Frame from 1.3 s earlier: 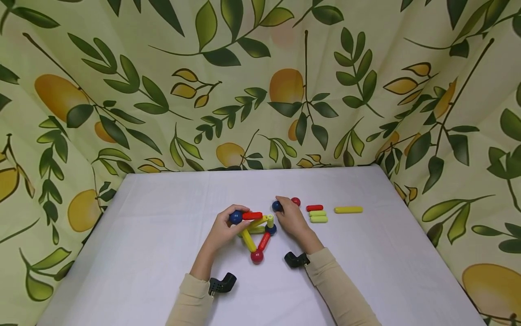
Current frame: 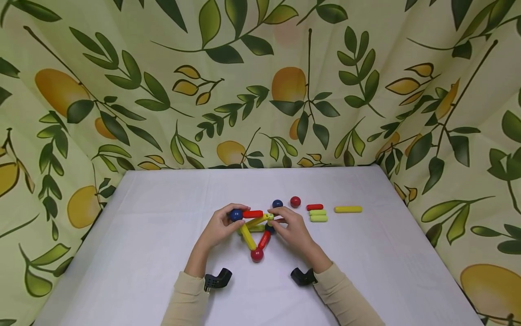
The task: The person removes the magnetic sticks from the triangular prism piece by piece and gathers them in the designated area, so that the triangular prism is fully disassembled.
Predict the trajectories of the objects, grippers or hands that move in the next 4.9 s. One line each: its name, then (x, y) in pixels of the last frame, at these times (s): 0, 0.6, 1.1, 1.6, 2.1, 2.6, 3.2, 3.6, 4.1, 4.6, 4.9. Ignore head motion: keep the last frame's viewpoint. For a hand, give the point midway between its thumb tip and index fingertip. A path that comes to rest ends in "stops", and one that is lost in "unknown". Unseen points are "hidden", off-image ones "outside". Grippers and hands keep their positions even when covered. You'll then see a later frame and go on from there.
short light green magnetic stick: (270, 220) (273, 218) (297, 217) (318, 223) stops
right hand: (271, 219) (276, 216) (301, 216) (326, 223) (331, 224) (332, 219) (288, 217) (267, 214) (259, 214) stops

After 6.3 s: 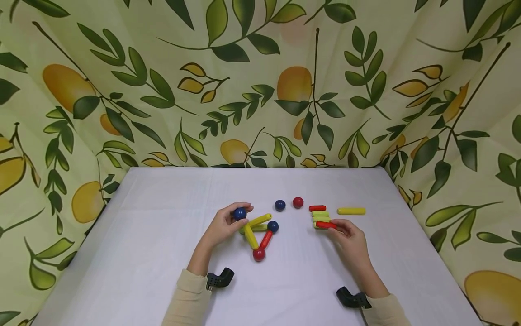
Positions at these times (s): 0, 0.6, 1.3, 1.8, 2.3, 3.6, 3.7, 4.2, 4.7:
long yellow magnetic stick: (260, 220) (260, 220) (260, 220) (260, 220) (261, 220) (308, 204) (319, 204) (351, 214) (354, 217)
right hand: (333, 227) (334, 232) (322, 224) (285, 219) (268, 219) (320, 204) (333, 204) (365, 213) (371, 216)

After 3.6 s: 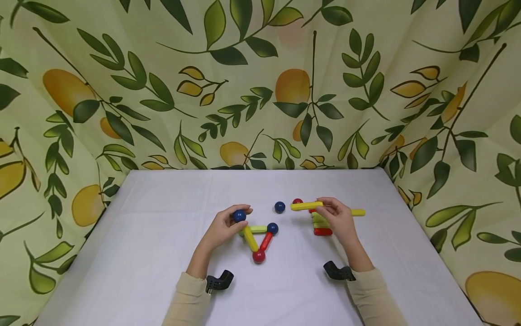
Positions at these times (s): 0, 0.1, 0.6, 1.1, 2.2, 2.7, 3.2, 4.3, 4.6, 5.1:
long yellow magnetic stick: (307, 206) (318, 205) (350, 215) (353, 218) stops
blue magnetic ball: (273, 228) (273, 228) (273, 228) (273, 228) (273, 228) (273, 228) (272, 228) (274, 229) (281, 225) (289, 216)
left hand: (250, 217) (251, 217) (251, 217) (251, 217) (245, 217) (251, 227) (252, 229) (256, 228) stops
right hand: (320, 205) (332, 205) (364, 214) (370, 217) (376, 210) (327, 210) (277, 230) (271, 233) (278, 226) (289, 216)

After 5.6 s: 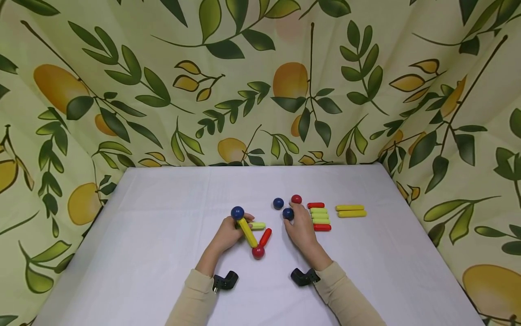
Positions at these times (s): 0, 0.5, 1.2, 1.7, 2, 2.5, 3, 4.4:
right hand: (289, 212) (289, 212) (275, 210) (242, 211) (238, 213) (239, 215) (240, 213) (246, 209)

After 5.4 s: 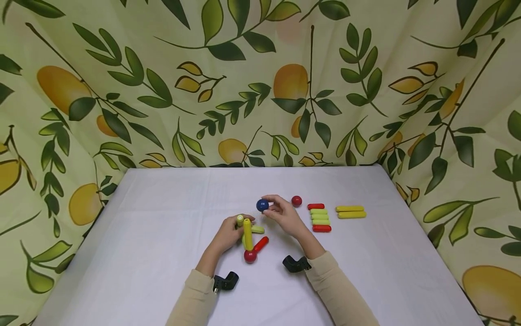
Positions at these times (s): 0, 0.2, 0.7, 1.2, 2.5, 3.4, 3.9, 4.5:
blue magnetic ball: (262, 206) (281, 203) (302, 209) (300, 211) (305, 211) stops
short light green magnetic stick: (240, 220) (240, 220) (240, 221) (239, 220) (239, 221) (239, 221) (244, 220) (270, 216)
short red magnetic stick: (316, 206) (316, 206) (316, 206) (316, 206) (316, 195) stops
right hand: (265, 205) (283, 204) (305, 210) (304, 211) (309, 208) (242, 218) (247, 219) (277, 218)

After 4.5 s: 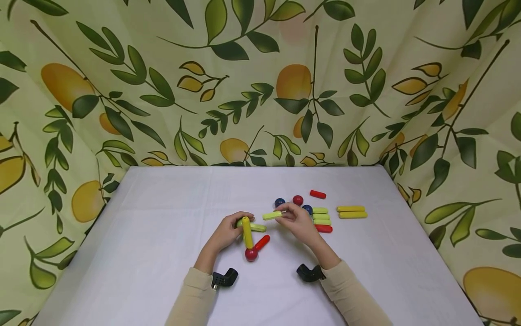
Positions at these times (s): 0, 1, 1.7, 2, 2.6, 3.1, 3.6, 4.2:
short light green magnetic stick: (272, 216) (324, 235) stops
long yellow magnetic stick: (247, 233) (247, 233) (247, 233) (247, 233) (247, 233) (249, 233) (254, 233) (289, 216)
right hand: (278, 217) (333, 238) (331, 233) (304, 237) (252, 229) (247, 226) (255, 227) (298, 212)

